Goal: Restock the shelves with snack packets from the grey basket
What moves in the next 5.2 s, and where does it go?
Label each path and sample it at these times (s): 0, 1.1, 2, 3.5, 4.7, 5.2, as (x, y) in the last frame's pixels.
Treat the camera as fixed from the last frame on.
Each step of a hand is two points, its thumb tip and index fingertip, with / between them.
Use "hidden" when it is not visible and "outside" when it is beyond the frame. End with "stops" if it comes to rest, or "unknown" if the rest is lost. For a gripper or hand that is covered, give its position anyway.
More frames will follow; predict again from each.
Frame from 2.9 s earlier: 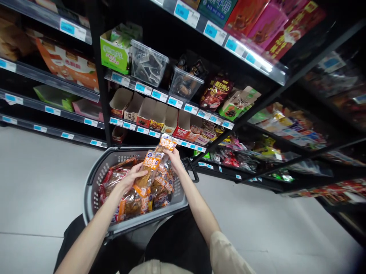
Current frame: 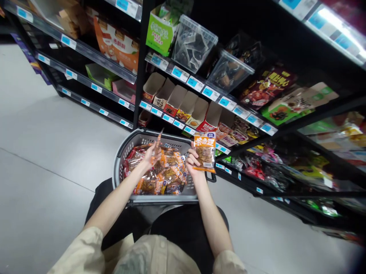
orange snack packet: (205, 151) (186, 150) (179, 151) (237, 128) hidden hidden
orange snack packet: (158, 145) (165, 149) (171, 146) (164, 146) (177, 142) (178, 147)
left hand: (159, 142)/(161, 146) (162, 144)/(162, 146) (171, 152)/(165, 143) (166, 148)/(162, 146) (170, 151)/(171, 149) (169, 155)/(170, 152)
right hand: (196, 152)/(200, 147) (194, 144)/(194, 150) (178, 147)/(180, 145) (236, 125)/(240, 123) (177, 146)/(174, 147) (179, 144)/(177, 148)

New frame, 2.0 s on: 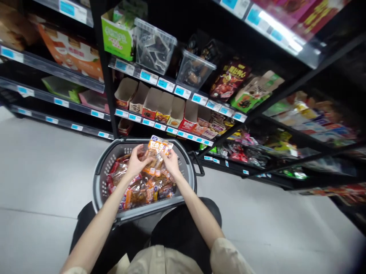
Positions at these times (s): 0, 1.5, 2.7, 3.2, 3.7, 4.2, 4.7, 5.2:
orange snack packet: (162, 155) (212, 120) hidden hidden hidden hidden hidden hidden
orange snack packet: (153, 151) (146, 152) (157, 146) (161, 151) (207, 124) (214, 120) hidden hidden
left hand: (154, 158)/(147, 148) (149, 154)/(145, 153) (152, 156)/(154, 154) (153, 160)/(153, 157) (148, 164)/(154, 167) (141, 170)/(144, 173) (137, 169)/(138, 168) (141, 176)/(147, 163)
right hand: (160, 151)/(162, 148) (211, 118)/(214, 115) (157, 151)/(156, 151) (160, 148)/(160, 152) (212, 128)/(209, 125) (212, 123)/(214, 120) (168, 172)/(163, 159) (170, 174)/(163, 169)

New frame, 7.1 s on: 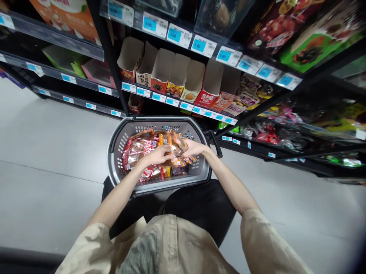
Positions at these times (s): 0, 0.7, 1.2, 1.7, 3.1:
orange snack packet: (179, 145) (169, 150) (167, 144) (164, 136) (240, 88)
left hand: (175, 156)/(171, 158) (169, 138)/(171, 140) (167, 136)/(170, 135) (166, 135)/(168, 135) (168, 139)/(163, 134)
right hand: (182, 157)/(182, 151) (177, 148)/(163, 140) (177, 140)/(162, 128) (179, 138)/(171, 131) (246, 89)/(244, 78)

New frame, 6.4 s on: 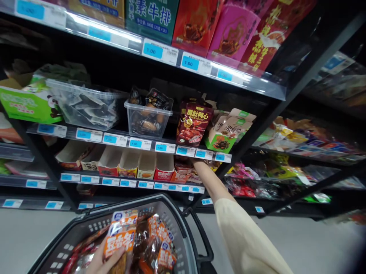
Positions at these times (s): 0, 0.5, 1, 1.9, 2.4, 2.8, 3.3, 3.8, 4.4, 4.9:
orange snack packet: (122, 244) (118, 247) (114, 250) (128, 249) (151, 238) (151, 238) (147, 241) (161, 234) (133, 242) (140, 247)
orange snack packet: hidden hidden hidden (112, 227) (71, 252) (72, 252) (74, 250) (119, 240) (118, 241) (120, 247)
left hand: (121, 242)/(118, 229) (121, 240)/(121, 226) (120, 241)/(122, 228) (116, 230)/(116, 220) (89, 232)/(95, 237) (91, 232)/(101, 231) (88, 230)/(88, 243) (117, 228)/(115, 233) (121, 242)/(124, 230) (125, 260)/(128, 234)

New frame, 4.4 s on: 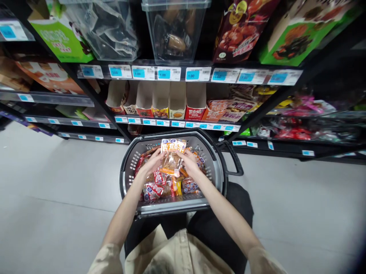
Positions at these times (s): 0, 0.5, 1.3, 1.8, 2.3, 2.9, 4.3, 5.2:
orange snack packet: (174, 156) (180, 158) (225, 96) hidden hidden hidden hidden hidden
orange snack packet: (165, 155) (166, 158) (163, 158) (163, 157) (164, 154) (169, 153) (171, 149) (169, 143)
left hand: (167, 154)/(167, 150) (171, 163)/(170, 153) (166, 164)/(167, 154) (165, 160)/(168, 154) unknown
right hand: (175, 152)/(180, 154) (180, 157)/(182, 158) (226, 89)/(226, 88) (217, 114)/(216, 107) (171, 160)/(174, 157) (168, 161)/(174, 162) (172, 156)/(173, 156) (171, 157)/(175, 153)

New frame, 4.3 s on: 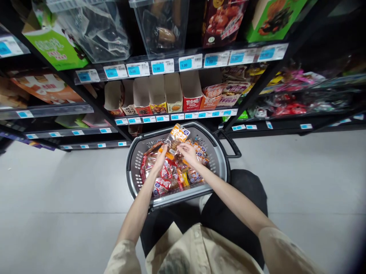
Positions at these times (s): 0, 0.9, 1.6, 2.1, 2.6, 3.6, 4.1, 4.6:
orange snack packet: (175, 141) (172, 136) (172, 136) (168, 137) (172, 136) (172, 142) (171, 144) (177, 150)
left hand: (167, 145)/(171, 146) (170, 150)/(169, 146) (170, 150)/(169, 146) (172, 152)/(169, 149) (173, 151)/(170, 145) (170, 149)/(169, 141) (173, 152)/(174, 148) (174, 157)/(172, 151)

